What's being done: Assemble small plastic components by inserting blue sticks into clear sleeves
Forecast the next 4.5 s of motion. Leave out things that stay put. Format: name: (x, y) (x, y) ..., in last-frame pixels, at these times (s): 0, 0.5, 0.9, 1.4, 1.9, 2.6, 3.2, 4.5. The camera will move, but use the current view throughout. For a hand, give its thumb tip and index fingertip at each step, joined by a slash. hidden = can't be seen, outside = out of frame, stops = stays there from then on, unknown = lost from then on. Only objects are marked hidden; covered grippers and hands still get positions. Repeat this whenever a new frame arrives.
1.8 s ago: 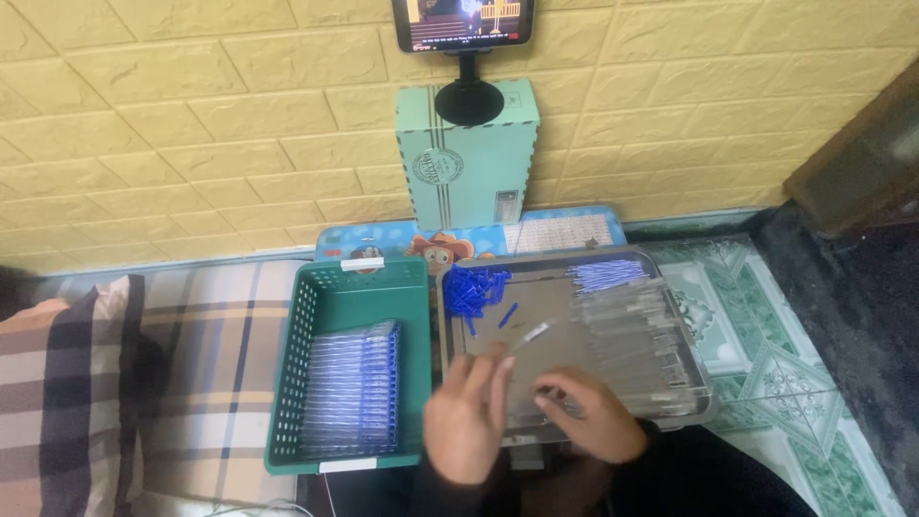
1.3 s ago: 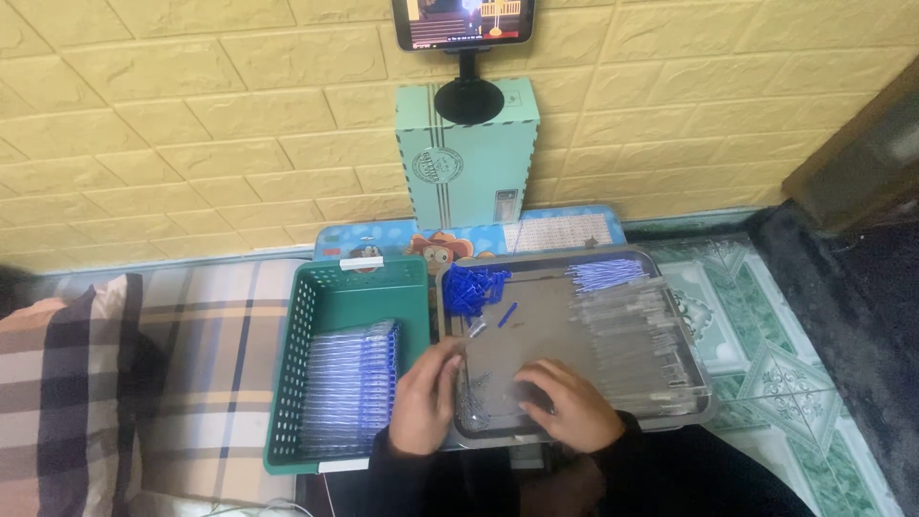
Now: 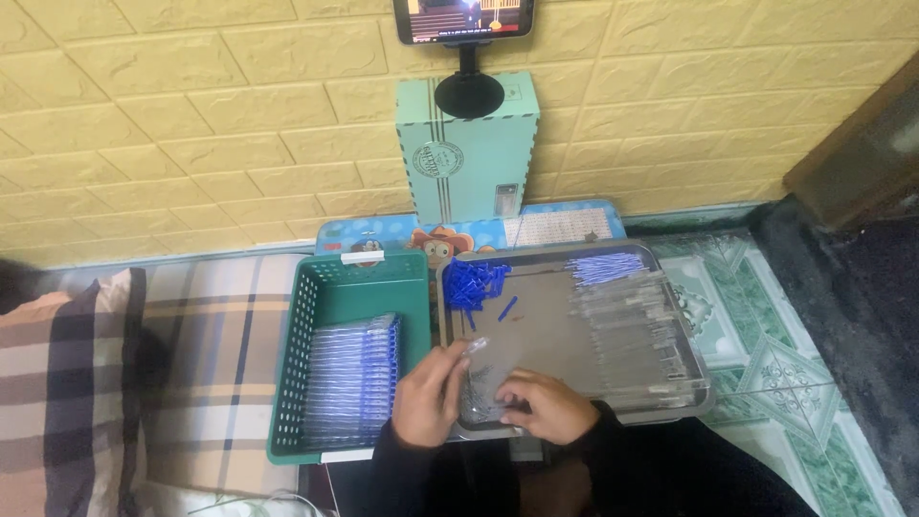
clear plastic pen barrel: (471, 349) (476, 358) (482, 361) (482, 372) stops
left hand: (462, 367)/(467, 344) (471, 371)/(473, 354) (476, 373)/(473, 362) (474, 389)/(477, 373) (476, 388)/(480, 376) (477, 393)/(480, 376) (478, 392)/(480, 378) (477, 392)/(485, 370)
right hand: (507, 421)/(502, 404) (501, 422)/(501, 416) (498, 420)/(501, 414) (492, 419)/(501, 409) (497, 414)/(493, 407) (512, 404)/(506, 397) (513, 379)/(494, 368) (546, 356)/(529, 329)

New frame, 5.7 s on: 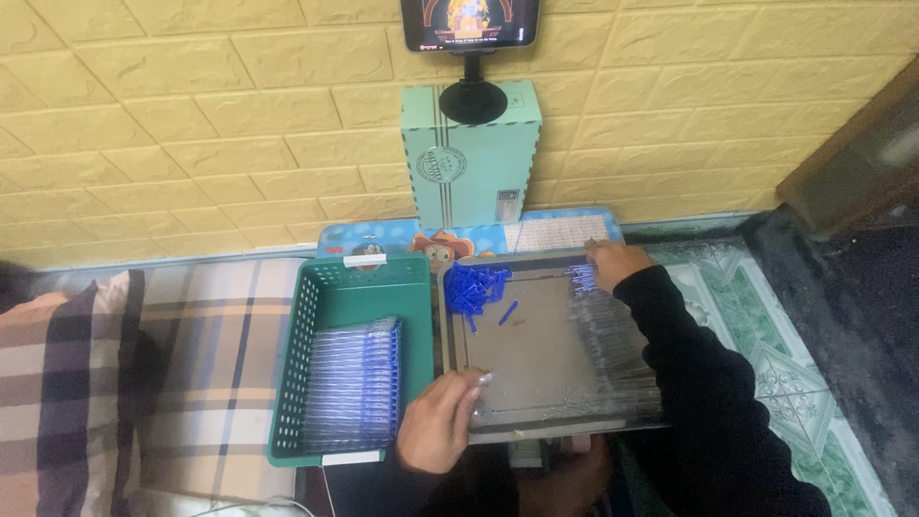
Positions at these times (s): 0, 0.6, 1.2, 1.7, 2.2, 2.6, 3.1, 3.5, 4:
thin blue ink refill: hidden hidden (559, 324) (533, 365) (529, 364) (528, 365) (526, 367) (513, 372) hidden
right hand: (601, 268)/(597, 264) (599, 268)/(596, 263) (563, 331)/(558, 327) (533, 375)/(530, 370) (523, 376)/(521, 373) (530, 374)/(527, 369) (525, 380)/(505, 352) (521, 381)/(498, 327) (522, 331)/(505, 298)

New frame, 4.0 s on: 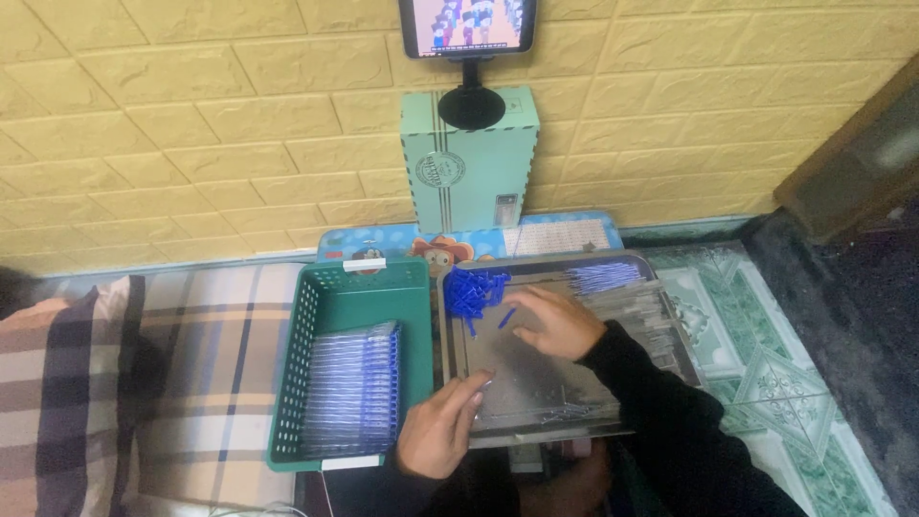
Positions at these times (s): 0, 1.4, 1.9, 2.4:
short blue plastic stick: (507, 317) (503, 316) (512, 364) (505, 378)
right hand: (521, 333)/(504, 300) (518, 316)/(505, 315) (530, 363)/(508, 364) (516, 379)/(501, 376)

